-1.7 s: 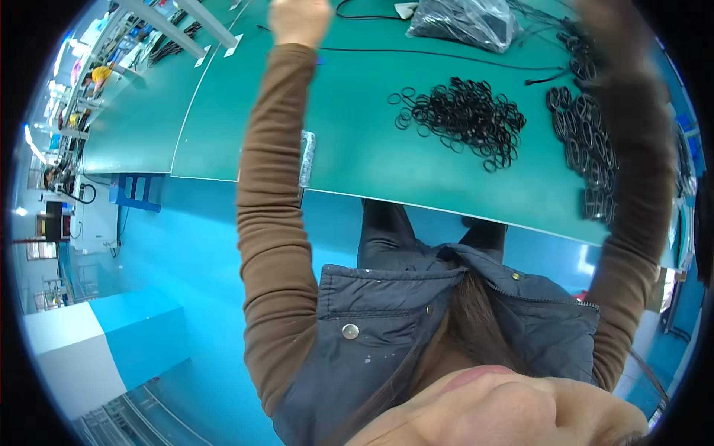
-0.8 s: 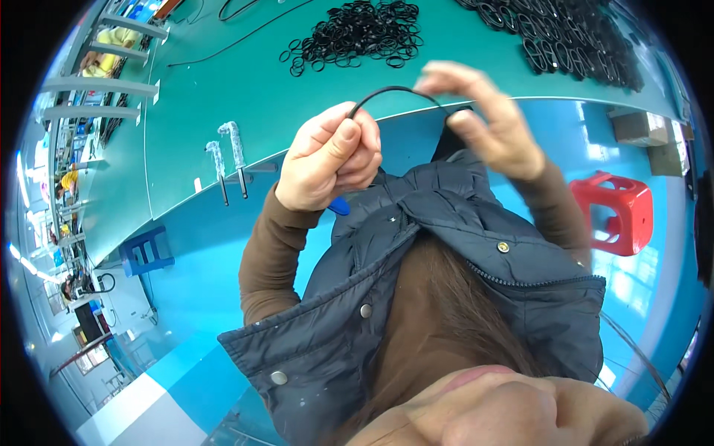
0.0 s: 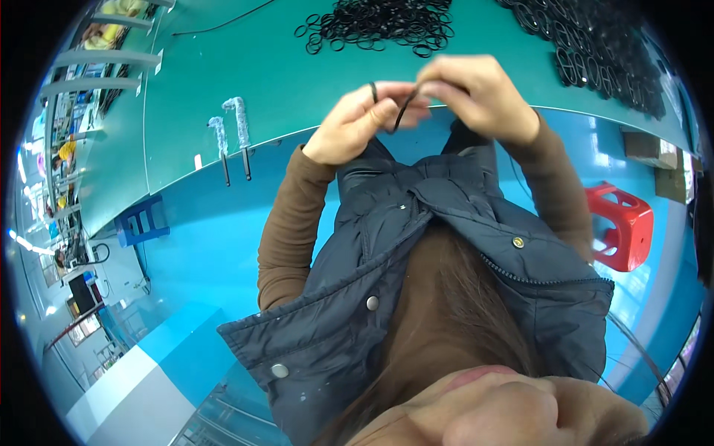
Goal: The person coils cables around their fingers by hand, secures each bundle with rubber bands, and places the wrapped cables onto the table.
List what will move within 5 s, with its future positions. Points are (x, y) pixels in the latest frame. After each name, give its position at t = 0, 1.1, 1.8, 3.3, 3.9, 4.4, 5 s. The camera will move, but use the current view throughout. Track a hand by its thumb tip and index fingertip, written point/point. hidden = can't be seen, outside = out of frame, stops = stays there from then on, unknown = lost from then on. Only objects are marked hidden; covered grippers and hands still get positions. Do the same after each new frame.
black cable: (399, 111) (368, 96) (353, 87) (396, 101) (408, 85) stops
left hand: (390, 97)/(409, 83) (366, 79)/(398, 54) (348, 73)/(373, 48) (397, 98)/(419, 91) (411, 98)/(424, 105) (404, 88)/(413, 89) (421, 114)/(430, 112)
right hand: (426, 100)/(424, 93) (433, 137)/(425, 131) (444, 158)/(438, 146) (413, 64)/(390, 78) (388, 89)/(380, 91) (401, 64)/(392, 66) (395, 95)/(380, 73)

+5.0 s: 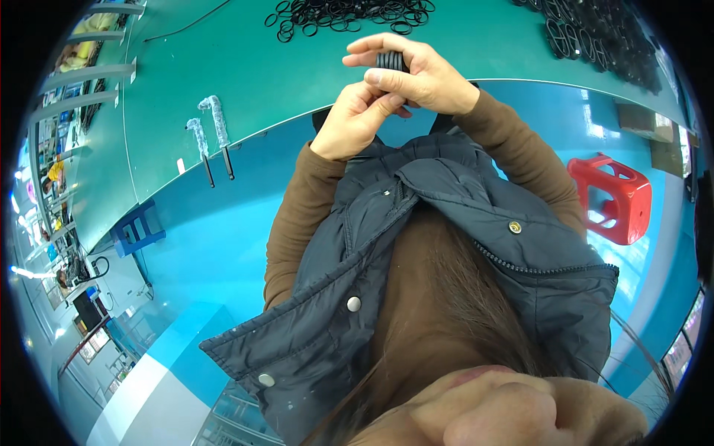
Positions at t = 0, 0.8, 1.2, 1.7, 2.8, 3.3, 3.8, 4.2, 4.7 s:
black cable: (390, 64) (383, 81) (338, 67) (325, 45) (341, 58) (374, 61) (368, 58) (390, 62) (394, 58)
black rubber band: hidden hidden hidden (358, 47) (395, 54) (379, 49) (385, 52) (391, 68) (393, 56)
left hand: (401, 95)/(412, 91) (397, 104)/(405, 109) (356, 82)/(367, 86) (336, 54)/(352, 58) (353, 66)/(366, 73) (381, 75)/(385, 83) (383, 75)/(394, 83) (399, 75)/(410, 84) (379, 56)/(399, 60)
right hand: (371, 77)/(354, 55) (373, 88)/(354, 70) (371, 34)/(372, 25) (366, 46)/(366, 52) (411, 60)/(380, 43) (401, 65)/(356, 31) (414, 49)/(389, 41) (398, 47)/(373, 36) (403, 40)/(384, 29)

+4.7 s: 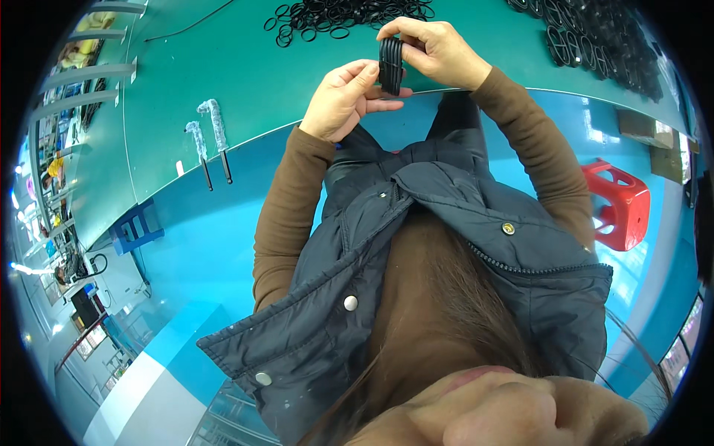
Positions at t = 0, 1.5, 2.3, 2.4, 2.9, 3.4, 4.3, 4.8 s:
black cable: (390, 66) (407, 62) (533, 38) (572, 23) (561, 3) hidden hidden hidden
black cable: (204, 19) (204, 19) (204, 19) (204, 19) (204, 19) outside hidden outside
black rubber band: (390, 65) (407, 65) hidden hidden hidden hidden hidden hidden
left hand: (375, 65)/(396, 68) (408, 85)/(397, 68) (432, 79)/(426, 61) (422, 81)/(421, 68) (400, 89)/(402, 80) (347, 96)/(351, 90) (169, 54)/(176, 56) (361, 26)/(387, 52)
right hand: (400, 48)/(381, 37) (418, 50)/(399, 37) (530, 25)/(530, 12) (565, 20)/(576, 12) outside outside unknown

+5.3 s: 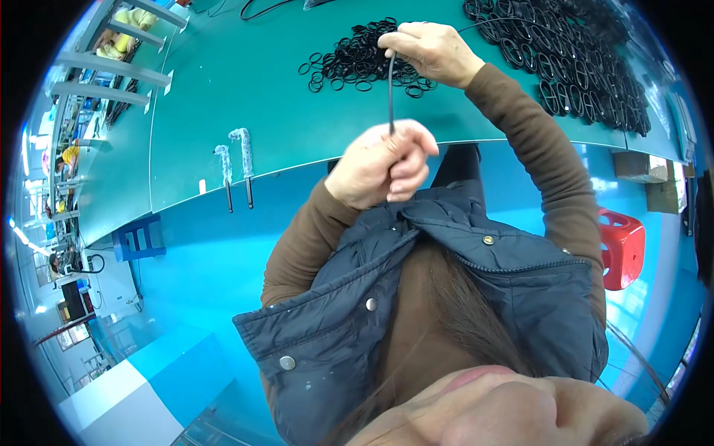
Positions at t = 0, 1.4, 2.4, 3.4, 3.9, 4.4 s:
black cable: (392, 78) (379, 96) hidden (232, 264) (242, 322) (163, 294)
left hand: (399, 116)/(428, 145) (291, 52)/(320, 35) (334, 12)/outside (296, 34)/(344, 9) (327, 39)/(359, 18) (255, 55)/(310, 8)
right hand: (389, 57)/(384, 47) (451, 120)/(451, 114) (462, 42)/(463, 33) outside (466, 96)/(456, 77) (440, 73)/(433, 60)

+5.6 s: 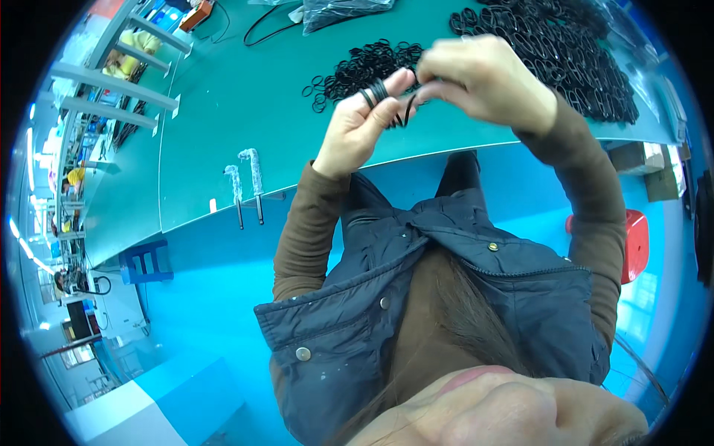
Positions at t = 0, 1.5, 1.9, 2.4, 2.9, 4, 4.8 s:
black cable: (385, 103) (393, 104) (397, 102) (406, 99) (407, 91) (413, 83) (406, 93)
left hand: (395, 99)/(405, 72) (395, 102)/(415, 91) (404, 107)/(425, 86) (416, 108)/(434, 90) (418, 105)/(426, 100) (407, 100)/(415, 107) (416, 118)/(418, 123)
right hand: (430, 93)/(436, 84) (415, 53)/(376, 81) (413, 50)/(369, 79) (436, 54)/(372, 78) (387, 97)/(380, 101) (390, 91)/(380, 77) (390, 104)/(373, 90)

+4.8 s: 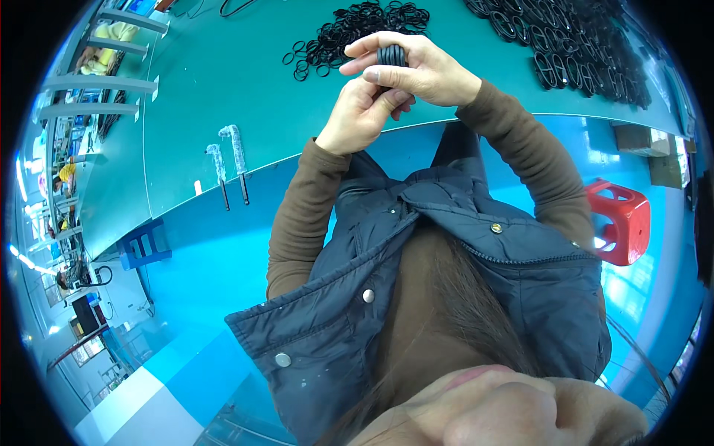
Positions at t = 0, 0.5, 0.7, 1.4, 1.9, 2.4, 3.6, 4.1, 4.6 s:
black cable: (392, 59) (388, 64) (388, 73) (369, 50) (389, 26) (392, 26) (370, 41) (402, 58) (408, 63)
black rubber band: hidden hidden hidden (422, 39) (405, 33) (417, 31) (390, 55) (403, 60) (408, 65)
left hand: (404, 87)/(407, 92) (398, 91)/(403, 79) (401, 97)/(406, 92) (382, 63)/(394, 61) (402, 39)/(411, 39) (404, 39)/(411, 40) (373, 52)/(389, 55) (410, 71)/(422, 75) (421, 83)/(425, 77)
right hand: (372, 73)/(352, 57) (366, 76)/(350, 59) (375, 80)/(360, 66) (430, 41)/(428, 41) (414, 37)/(413, 40) (430, 28)/(423, 31) (441, 50)/(416, 47) (417, 49)/(397, 43) (414, 47)/(408, 42)

